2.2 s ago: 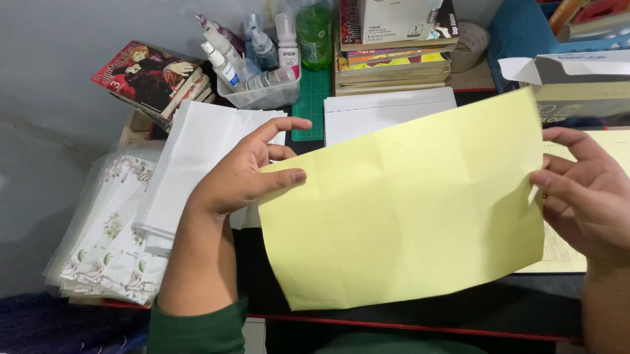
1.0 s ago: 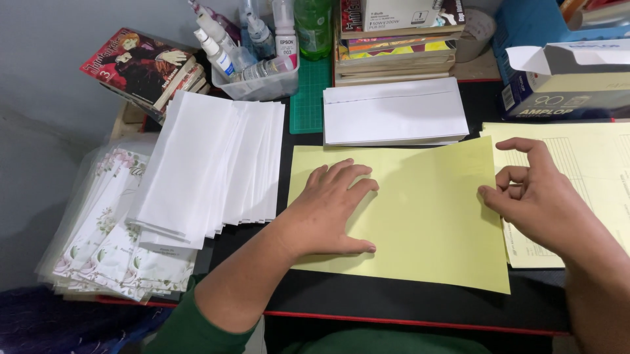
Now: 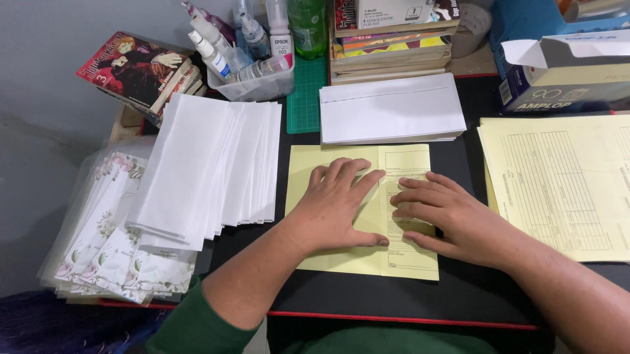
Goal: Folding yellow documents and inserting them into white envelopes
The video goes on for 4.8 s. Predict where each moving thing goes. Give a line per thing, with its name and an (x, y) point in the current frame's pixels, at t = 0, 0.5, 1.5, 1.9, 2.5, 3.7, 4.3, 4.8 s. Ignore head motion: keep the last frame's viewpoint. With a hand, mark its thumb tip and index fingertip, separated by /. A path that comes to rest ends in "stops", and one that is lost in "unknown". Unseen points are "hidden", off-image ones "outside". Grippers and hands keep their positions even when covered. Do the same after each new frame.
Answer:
yellow printed form: (369, 211) (367, 210) (370, 209) (367, 208) (368, 209) (422, 233) (417, 233) (394, 237)
left hand: (387, 244)/(381, 172) (386, 247)/(381, 173) (385, 252)/(379, 172) (385, 251)/(379, 171) (387, 252)/(381, 156) (203, 173)/(289, 130) (387, 250)/(400, 213) (340, 185)/(347, 179)
right hand: (406, 238)/(393, 216) (422, 213)/(420, 172) (407, 212)/(417, 160) (431, 283)/(422, 217) (422, 222)/(427, 178) (513, 234)/(497, 230) (461, 232)/(456, 221) (417, 241)/(405, 230)

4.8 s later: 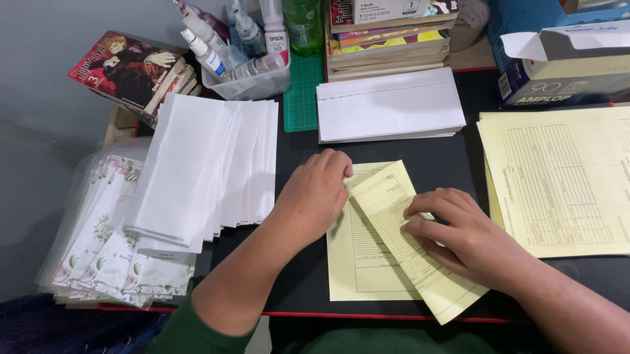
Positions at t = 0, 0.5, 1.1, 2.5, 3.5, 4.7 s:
yellow printed form: (394, 236) (382, 229) (382, 231) (379, 231) (409, 206) (403, 219)
left hand: (339, 185)/(346, 178) (387, 239)/(376, 186) (382, 243)/(377, 177) (382, 304)/(390, 174) (312, 137)/(350, 168) (391, 215)/(394, 191)
right hand: (418, 240)/(406, 229) (410, 255)/(394, 206) (419, 266)/(411, 196) (409, 224)/(419, 153) (431, 207)/(438, 204) (424, 217)/(412, 201)

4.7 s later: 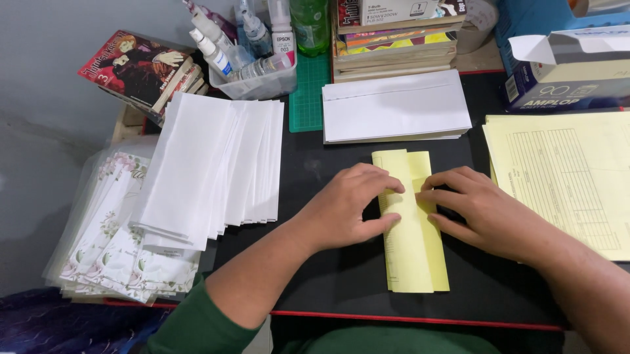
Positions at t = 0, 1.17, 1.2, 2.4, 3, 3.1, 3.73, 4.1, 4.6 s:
yellow printed form: (409, 221) (412, 221) (414, 221) (416, 220) (405, 158) (435, 196) (475, 149) (496, 139) (505, 145)
white envelope: (395, 105) (395, 105) (395, 105) (395, 105) (395, 105) (395, 105) (397, 105) (400, 109) (398, 202)
left hand: (397, 217)/(401, 193) (402, 214)/(396, 167) (397, 210)/(394, 164) (403, 283)/(397, 156) (395, 183)/(391, 169) (394, 189)/(400, 186) (359, 142)/(370, 127) (364, 137)/(373, 138) (364, 248)/(369, 226)
right hand: (430, 219)/(418, 203) (425, 243)/(417, 176) (425, 243)/(417, 177) (432, 212)/(439, 156) (469, 177)/(452, 158) (492, 170)/(448, 159) (491, 158)/(506, 138) (513, 147)/(526, 126) (523, 141)/(527, 125)

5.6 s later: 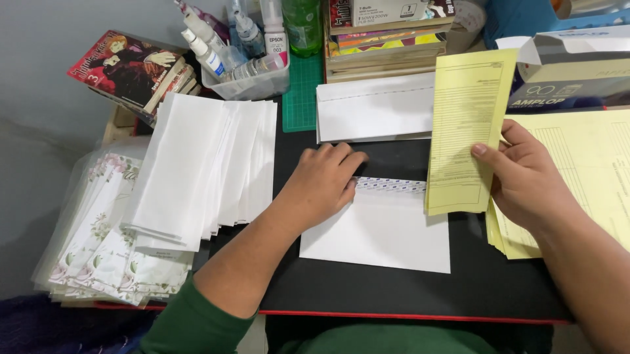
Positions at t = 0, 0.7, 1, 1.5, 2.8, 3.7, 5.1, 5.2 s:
yellow printed form: (467, 133) (447, 133) (445, 131) (427, 138) (429, 167) (464, 134) (425, 189) (426, 190)
white envelope: (377, 224) (386, 229) (386, 229) (387, 230) (396, 215) (389, 182) (369, 183) (373, 183)
left hand: (351, 180)/(362, 160) (383, 279)/(377, 210) (383, 276)/(373, 223) (383, 277)/(381, 214) (364, 238)/(432, 207) (367, 202)/(351, 225) (377, 177)/(298, 118) (393, 188)/(302, 118)
right hand: (477, 146)/(470, 127) (446, 170)/(469, 120) (444, 168)/(465, 116) (437, 183)/(451, 110) (449, 206)/(432, 164) (462, 190)/(471, 141) (439, 185)/(416, 165) (443, 187)/(419, 168)

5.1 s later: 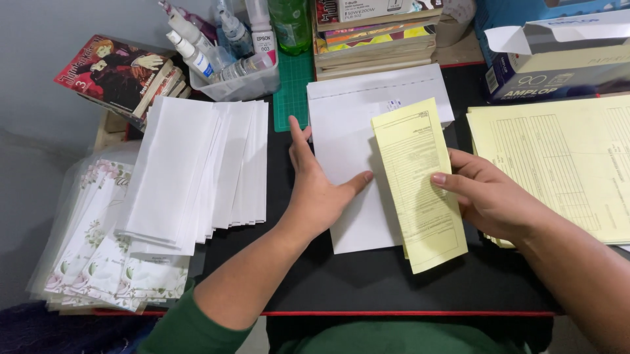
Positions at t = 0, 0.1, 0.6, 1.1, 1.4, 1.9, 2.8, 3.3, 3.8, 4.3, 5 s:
yellow printed form: (419, 185) (421, 186) (447, 199) (458, 142) (453, 144) (431, 169) (424, 174) (432, 173) (429, 171) (425, 173) hidden
white envelope: (362, 182) (366, 182) (371, 175) (356, 164) (357, 164) (357, 169) (362, 169) (378, 170) (379, 172) (389, 175) (380, 166)
left hand: (371, 175)/(288, 118) (386, 186)/(292, 118) (386, 196)/(307, 108) (376, 190)/(298, 112) (375, 192)/(299, 112) (380, 193)/(309, 112) (388, 198)/(318, 115) (371, 172)/(302, 111) (360, 162)/(340, 113) (368, 167)/(351, 117) (372, 169)/(342, 127)
right hand: (433, 181)/(410, 161) (437, 183)/(413, 164) (466, 201)/(434, 185) (445, 176)/(486, 135) (441, 177)/(538, 116) (423, 198)/(426, 150) (419, 195)/(420, 152) (418, 191)/(416, 150) (437, 177)/(456, 133) (428, 183)/(428, 144) (444, 163)/(445, 169)

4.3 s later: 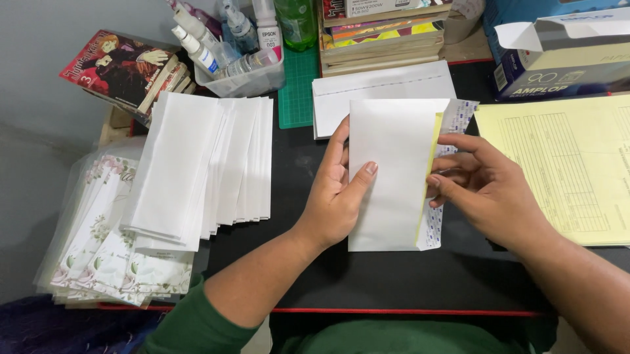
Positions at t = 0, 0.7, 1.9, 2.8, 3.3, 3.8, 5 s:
white envelope: (396, 174) (386, 164) (328, 171) (175, 171) (168, 165) stops
yellow printed form: (579, 167) (579, 167) (579, 167) (589, 161) (466, 204) (447, 185) (360, 208)
left hand: (374, 165)/(357, 115) (378, 168)/(347, 125) (329, 224)/(319, 156) (189, 149)/(137, 133) (351, 269)/(376, 172) (314, 218)/(335, 166) (361, 223)/(362, 168)
right hand: (434, 182)/(434, 142) (450, 162)/(450, 168) (475, 158)/(437, 144) (518, 194)/(516, 177) (471, 288)/(450, 297) (617, 139)/(618, 126) (422, 222)/(403, 208)

